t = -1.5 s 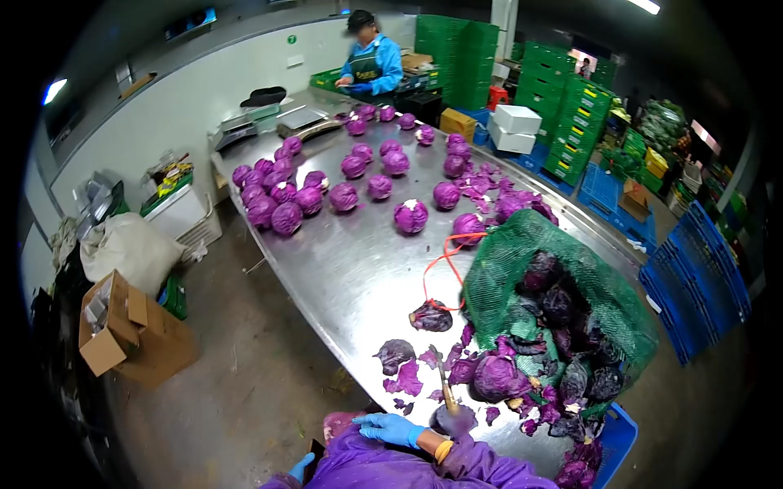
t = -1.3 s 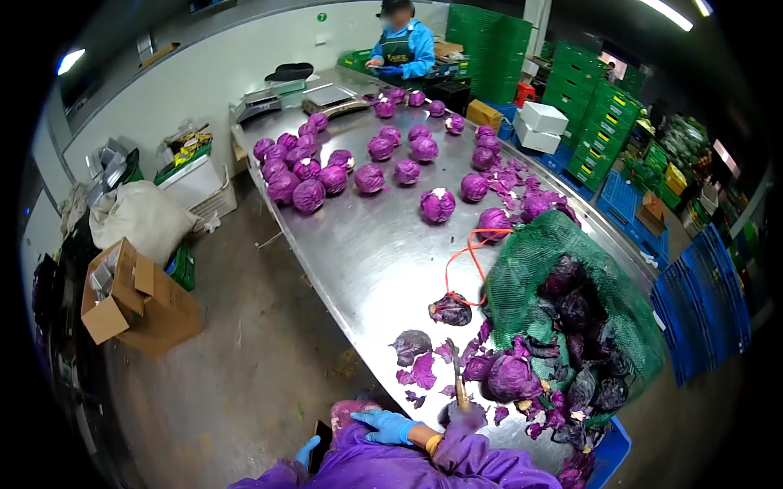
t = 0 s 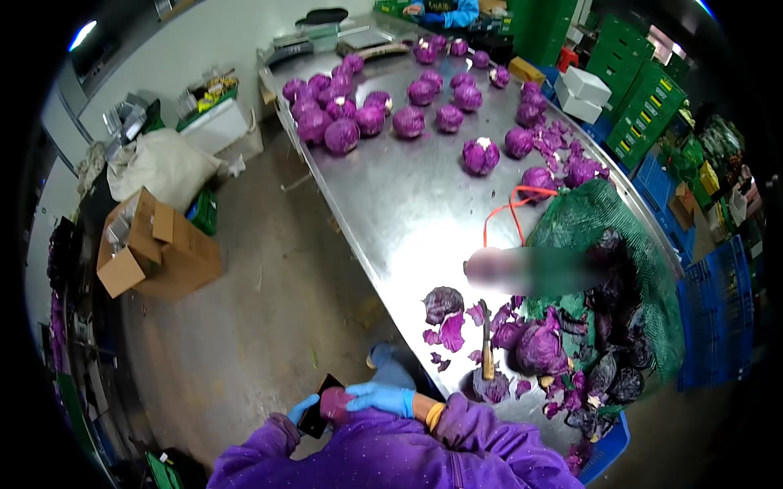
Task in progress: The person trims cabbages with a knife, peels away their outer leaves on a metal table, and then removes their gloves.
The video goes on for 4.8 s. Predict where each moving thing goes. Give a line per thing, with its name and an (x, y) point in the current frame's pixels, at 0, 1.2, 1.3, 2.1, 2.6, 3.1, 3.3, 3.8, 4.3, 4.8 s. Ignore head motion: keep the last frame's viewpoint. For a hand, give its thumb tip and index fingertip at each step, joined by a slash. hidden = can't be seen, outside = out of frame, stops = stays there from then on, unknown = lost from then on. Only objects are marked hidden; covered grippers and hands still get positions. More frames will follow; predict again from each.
wooden-handled knife: (487, 345) (487, 345) (487, 345) (487, 345) (487, 345) (487, 345) (487, 345) (487, 341) (481, 348) (544, 436)
grayish purple cabbage leaf: (491, 385) (491, 385) (491, 385) (491, 385) (491, 385) (491, 385) (491, 385) (491, 385) (477, 388) (500, 456)
left hand: (315, 395)/(332, 400) (317, 397)/(327, 402) (317, 398)/(327, 403) (320, 394)/(327, 400) (333, 379)/(338, 384) (347, 366)/(351, 372) (356, 359)/(358, 365) (316, 343)/(318, 346) (494, 281)/(508, 255) (542, 372)/(560, 340)
right hand: (349, 408)/(338, 403) (334, 437)/(341, 434) (331, 437)/(340, 435) (345, 425)/(349, 429) (349, 428)/(349, 428) (364, 419)/(362, 420) (362, 416)/(365, 416) (478, 377)/(492, 375) (486, 371)/(494, 367) (536, 437)/(533, 439)

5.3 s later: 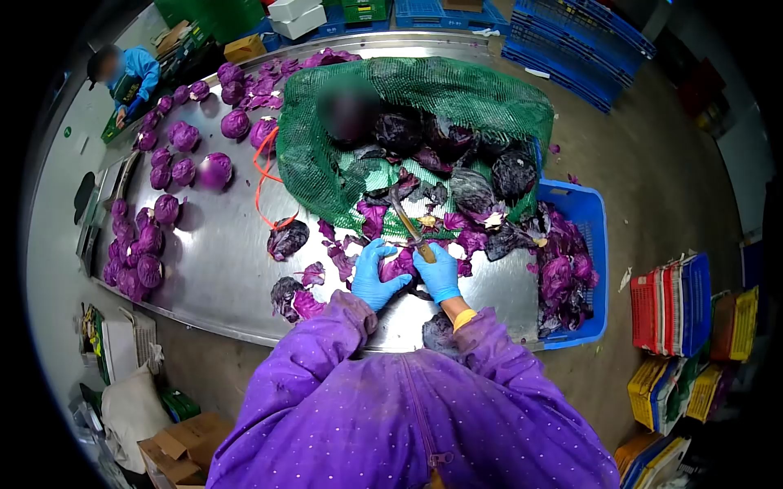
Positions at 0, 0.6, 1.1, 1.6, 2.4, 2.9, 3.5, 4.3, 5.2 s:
wooden-handled knife: (412, 231) (445, 252) (410, 264) (398, 262) (362, 259) (381, 256) (407, 246) (404, 284) (381, 268)
purple cabbage: (395, 268) (379, 284) (370, 292) (364, 288) (335, 287) (332, 291) (325, 287) (314, 276) (306, 278)
left hand: (407, 280)/(391, 251) (384, 303)/(360, 259) (373, 314)/(357, 272) (368, 309)/(352, 269) (349, 298)/(327, 265) (341, 308)/(325, 258) (310, 290)/(321, 257) (287, 266)/(314, 255) (297, 275)/(314, 258)
right hand: (416, 252)/(421, 252) (431, 278)/(436, 275) (393, 283)/(398, 276) (393, 286)/(396, 277) (363, 277)/(372, 275) (360, 270)/(370, 255) (381, 265)/(389, 250) (394, 309)/(392, 305) (347, 283)/(355, 283)

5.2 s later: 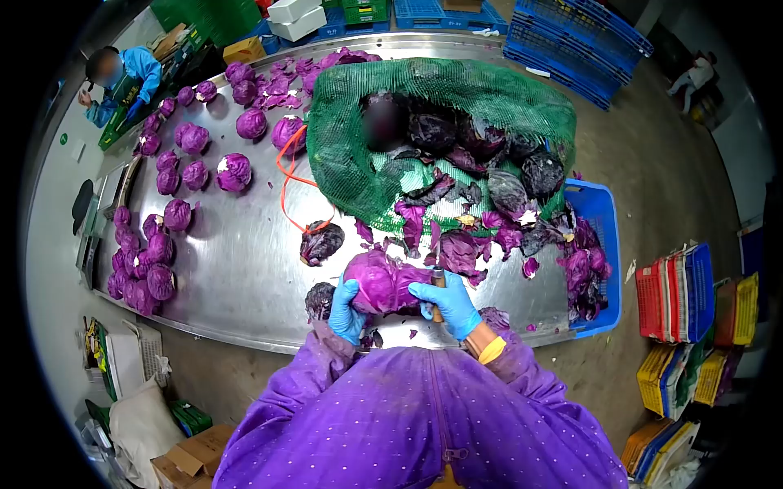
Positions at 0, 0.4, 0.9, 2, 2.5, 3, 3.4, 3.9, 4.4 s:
wooden-handled knife: (437, 268) (481, 235) (502, 253) (562, 261) (536, 243) (456, 276) (454, 294) (453, 282) (452, 270)
purple cabbage: (373, 282) (352, 273) (239, 262) (197, 200) stops
purple cabbage: (542, 175) (542, 175) (542, 175) (521, 190) (503, 256) (423, 283) (424, 288) (427, 294) (414, 293)
left hand: (354, 280)/(363, 261) (320, 265)/(361, 252) (252, 247)/(272, 238) (534, 186)/(509, 168) (508, 275)/(528, 231) (436, 284)/(403, 256) (441, 298)/(405, 263) (447, 301)/(416, 261) (426, 298)/(394, 270)
right hand: (413, 284)/(420, 283) (465, 258)/(483, 238) (495, 254)/(491, 250) (559, 265)/(547, 261) (528, 244)/(523, 235) (458, 293)/(461, 282) (456, 306)/(461, 301) (454, 297)/(457, 291) (450, 287)/(445, 277)

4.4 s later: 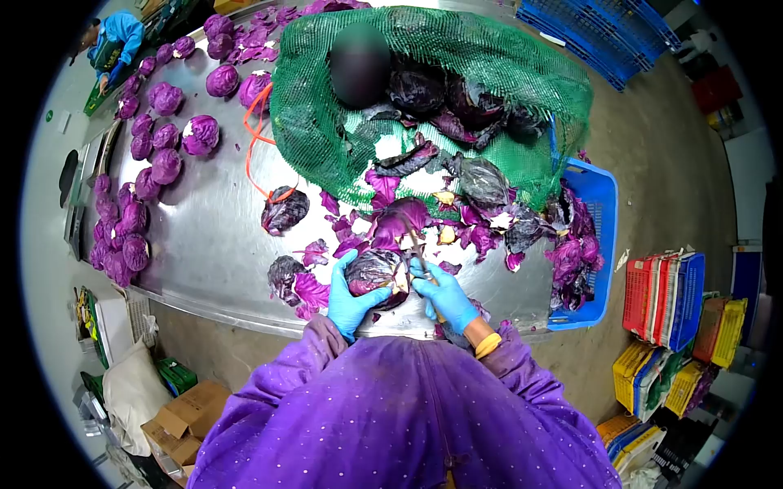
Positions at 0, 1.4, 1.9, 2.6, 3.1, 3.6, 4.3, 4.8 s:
wooden-handled knife: (421, 259) (452, 250) (390, 263) (424, 245) (383, 259) (411, 248) (396, 268) (402, 270)
purple cabbage: (377, 279) (362, 281) (369, 275) (367, 273) (368, 263) (364, 273) (359, 275) (364, 279)
left hand: (387, 290)/(355, 253) (378, 299)/(337, 255) (390, 305)/(350, 250) (372, 297)/(356, 237) (387, 287)/(347, 239) (371, 288)/(339, 243) (357, 275)/(335, 258) (372, 288)/(334, 262)
right hand: (415, 280)/(413, 264) (428, 260)/(457, 218) (387, 281)/(390, 248) (415, 257)/(432, 221) (385, 270)/(390, 234) (416, 253)/(414, 230) (389, 282)/(398, 265) (400, 280)/(404, 274)

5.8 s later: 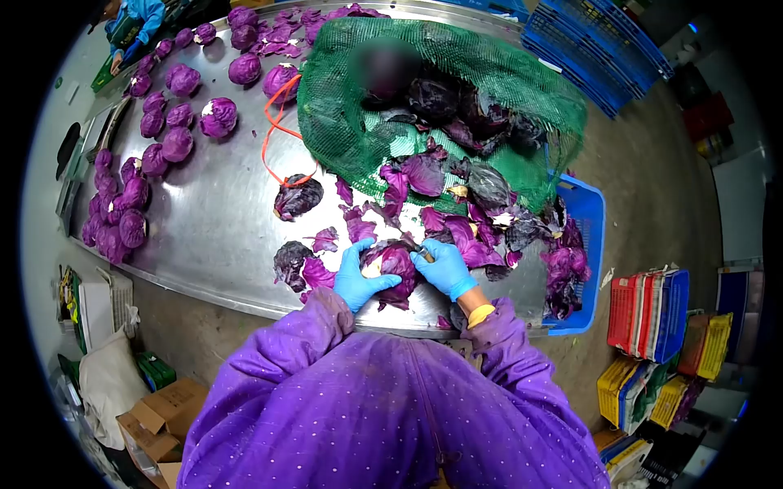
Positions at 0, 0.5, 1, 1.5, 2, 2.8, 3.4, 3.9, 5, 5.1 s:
wooden-handled knife: (414, 244) (429, 257) (463, 235) (427, 260) (448, 245) (422, 266) (438, 253) (406, 271) (415, 236) (437, 235)
purple cabbage: (389, 271) (410, 262) (413, 268) (400, 271) (391, 277) (394, 272) (387, 274) (382, 262) (395, 257) (394, 261)
left hand: (396, 280)/(368, 242) (424, 290)/(389, 234) (419, 303)/(395, 240) (411, 294)/(385, 247) (397, 290)/(376, 253) (386, 266)/(374, 264) (400, 276)/(385, 243) (365, 234)/(367, 236) (385, 230)/(374, 226) (398, 240)/(378, 230)
right hand: (411, 257)/(424, 257) (424, 267)/(436, 237) (461, 246)/(459, 238) (411, 267)/(425, 246) (438, 250)/(441, 248) (408, 283)/(425, 260) (425, 254)/(429, 262) (398, 286)/(414, 252) (423, 246)/(425, 228) (434, 239)/(433, 225)

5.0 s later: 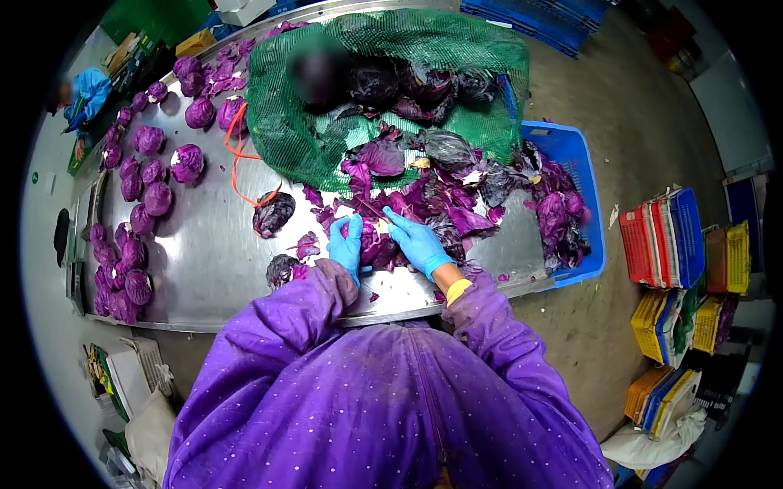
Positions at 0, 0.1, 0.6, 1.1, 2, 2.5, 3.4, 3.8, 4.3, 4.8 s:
wooden-handled knife: (383, 218) (406, 211) (406, 207) (370, 240) (394, 217) (382, 231) (393, 226) (375, 222) (425, 219) (442, 224)
purple cabbage: (372, 243) (372, 247) (348, 255) (353, 248) (339, 233) (354, 243) (366, 249) (364, 257) (363, 268) (371, 256)
left hand: (356, 220)/(348, 220) (368, 225)/(351, 223) (352, 252)/(338, 235) (342, 231)/(343, 232) (332, 223)/(328, 214) (354, 234)/(334, 232) (372, 249)/(346, 232) (372, 260)/(357, 235) (367, 283)/(358, 248) (356, 276)/(347, 268)
right hand: (393, 224)/(392, 207) (402, 215)/(401, 202) (401, 214)/(400, 204) (365, 254)/(373, 220) (371, 223)/(393, 184) (375, 240)/(382, 227) (392, 232)/(388, 219) (373, 234)/(379, 227) (412, 223)/(414, 231) (428, 223)/(432, 231)

